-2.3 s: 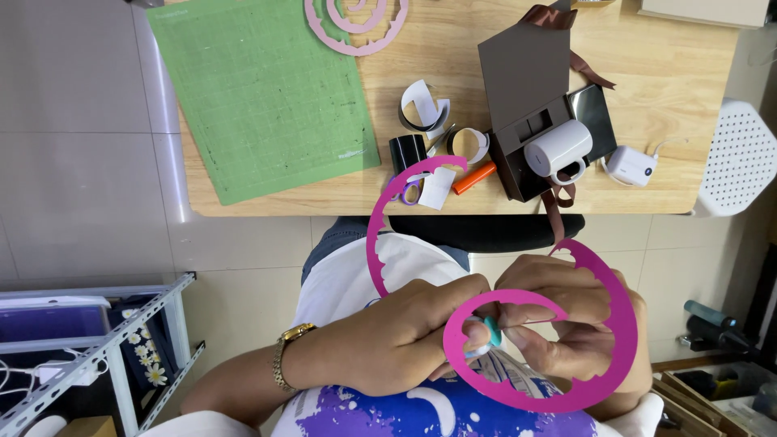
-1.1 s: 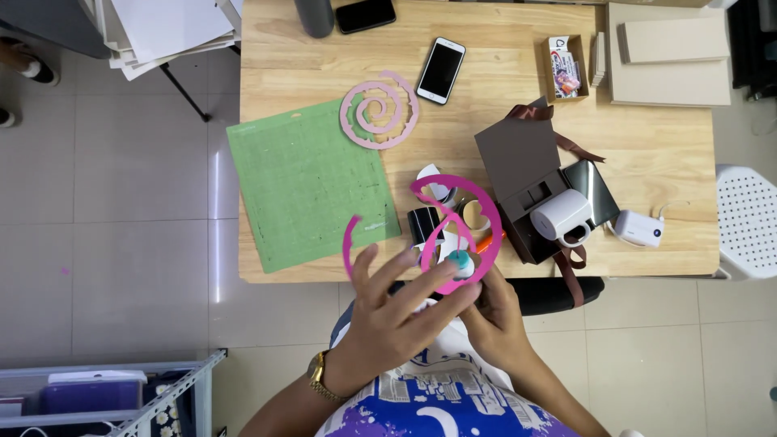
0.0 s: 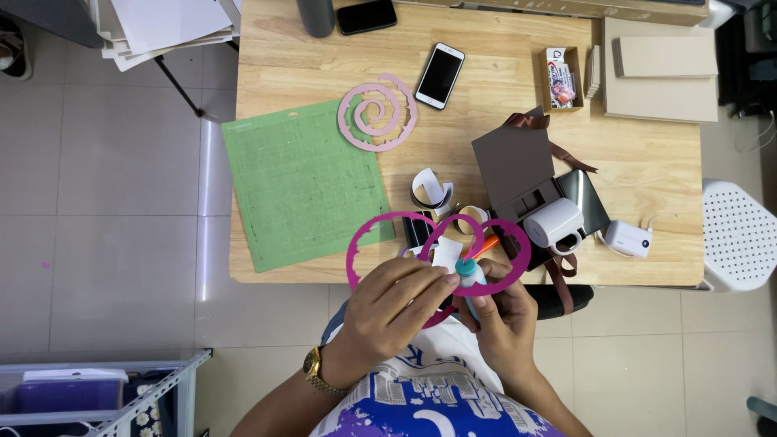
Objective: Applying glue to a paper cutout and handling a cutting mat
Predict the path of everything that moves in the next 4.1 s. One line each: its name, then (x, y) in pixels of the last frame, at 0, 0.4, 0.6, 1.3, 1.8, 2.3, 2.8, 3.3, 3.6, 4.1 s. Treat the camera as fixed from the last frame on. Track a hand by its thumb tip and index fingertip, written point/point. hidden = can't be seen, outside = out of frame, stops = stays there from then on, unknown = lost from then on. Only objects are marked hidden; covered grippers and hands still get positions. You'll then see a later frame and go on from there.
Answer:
magenta paper spiral cutout: (437, 249) (446, 257) (450, 254) (439, 255) (449, 274) (434, 247) (446, 242) (494, 214) (448, 204) (577, 310)
light blue pen tool with teal tip: (470, 282) (467, 291) (472, 290) (500, 311) (502, 309) (507, 300) (513, 298) (521, 293) (496, 328) (534, 276)
left hand: (447, 282)/(453, 276) (456, 289)/(443, 283) (444, 279)/(447, 280) (473, 291)/(474, 281) (447, 298)/(476, 295) (464, 266)/(450, 263) (414, 314)/(448, 268) (431, 249)/(448, 240) (452, 220)/(471, 205) (560, 343)/(662, 395)
right hand: (476, 292)/(470, 274) (467, 301)/(467, 281) (472, 298)/(470, 282) (520, 310)/(478, 306) (516, 314)/(484, 303) (515, 308)/(496, 288) (530, 285)/(500, 298) (538, 269)/(503, 318) (509, 309)/(467, 300) (508, 289)/(526, 281)

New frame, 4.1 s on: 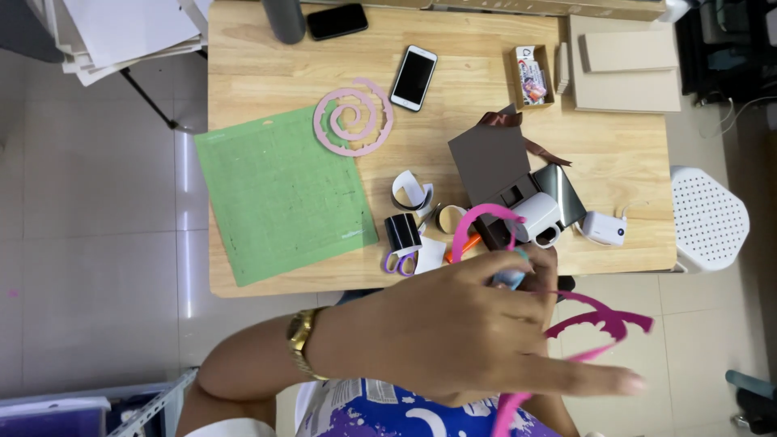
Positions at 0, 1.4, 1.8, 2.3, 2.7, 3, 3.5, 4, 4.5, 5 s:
magenta paper spiral cutout: (546, 303) (443, 311) (462, 253) (459, 248) (478, 206) (437, 238) (430, 194) (419, 206) (439, 202) (429, 196)
light blue pen tool with teal tip: (511, 272) (488, 294) (491, 290) (494, 289) (489, 294) (481, 296) (483, 304) (469, 303) (461, 305) (462, 305)
left hand: (533, 337)/(627, 380) (473, 296)/(497, 242) (437, 251)/(460, 235) (454, 264)/(452, 259) (458, 273)/(444, 277) (445, 267)/(450, 257) (430, 245)/(445, 236) (432, 232)/(425, 243) (436, 236)/(427, 241) (433, 243)/(431, 242)
right hand: (486, 285)/(504, 277) (492, 306)/(490, 288) (482, 298)/(499, 278) (476, 295)/(506, 277) (495, 291)/(470, 267) (484, 296)/(479, 272) (499, 292)/(459, 288) (479, 294)/(457, 287) (469, 296)/(449, 293) (471, 298)/(448, 288)

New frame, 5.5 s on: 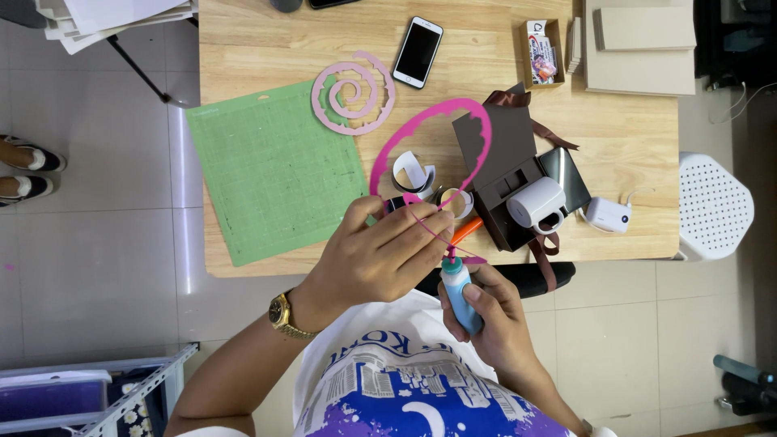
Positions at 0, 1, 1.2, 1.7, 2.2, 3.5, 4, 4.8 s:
magenta paper spiral cutout: (435, 180) (435, 200) (444, 187) (394, 254) (407, 217) (399, 183) (448, 225) (519, 288)
light blue pen tool with teal tip: (461, 294) (463, 289) (465, 288) (465, 285) (461, 287) (610, 334) (573, 325) (502, 307)
left hand: (446, 222)/(441, 235) (444, 250)/(456, 237) (426, 239)/(455, 222) (439, 246)/(446, 240) (430, 247)/(446, 217) (469, 324)/(521, 321) (533, 343)/(560, 301) (482, 296)/(483, 275)
right hand: (469, 285)/(444, 271) (470, 281)/(448, 271) (471, 281)/(453, 276) (471, 274)/(445, 265) (468, 278)/(446, 266) (585, 294)/(580, 262) unknown

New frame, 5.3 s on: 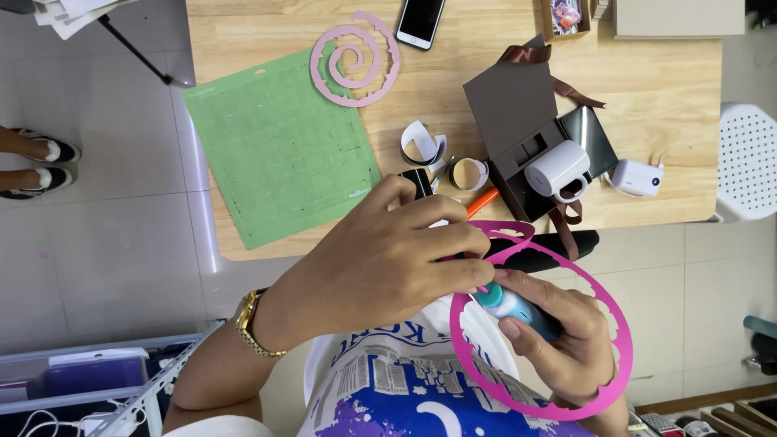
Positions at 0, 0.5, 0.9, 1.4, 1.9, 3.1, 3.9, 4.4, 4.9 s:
magenta paper spiral cutout: (537, 303) (550, 279) (552, 283) (544, 309) (554, 296) (409, 208) (482, 232) (540, 258) (381, 108)
light blue pen tool with teal tip: (516, 310) (517, 336) (518, 344) (501, 330) (508, 323) (515, 303) (550, 268) (584, 225) (588, 231)
left hand: (470, 254)/(480, 268) (489, 262)/(483, 279) (496, 273)/(495, 276) (491, 265)/(469, 280) (492, 263)/(472, 284) (434, 237)/(445, 235) (473, 217)/(474, 190) (548, 267)/(545, 266) (382, 110)/(367, 95)
right hand: (503, 322)/(498, 278) (532, 323)/(495, 293) (530, 317)/(479, 302) (503, 332)/(482, 296) (505, 349)/(501, 291) (500, 319)/(494, 301) (504, 267)/(524, 269) (531, 232)/(547, 230) (558, 223)/(549, 220)

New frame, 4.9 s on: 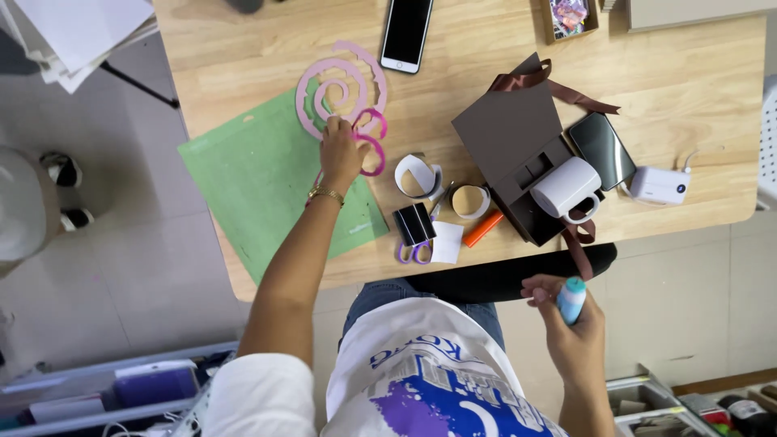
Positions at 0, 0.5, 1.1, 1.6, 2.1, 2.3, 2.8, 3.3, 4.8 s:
magenta paper spiral cutout: (368, 143) (354, 144) (316, 239) (467, 260) (598, 279) (650, 292) outside outside outside
light blue pen tool with teal tip: (571, 300) (568, 306) (659, 158) (672, 10) outside outside outside outside hidden
pale pink paper spiral cutout: (341, 95) (328, 90) (312, 162) (426, 221) (533, 276) (663, 253) outside outside outside
left hand: (369, 145)/(351, 132) (361, 136)/(353, 108) (342, 204)/(338, 208) unknown
right hand: (540, 290)/(531, 285) (541, 294)/(537, 290) (648, 168)/(665, 152) (666, 25)/(685, 5) (775, 180)/(774, 102) outside outside unknown

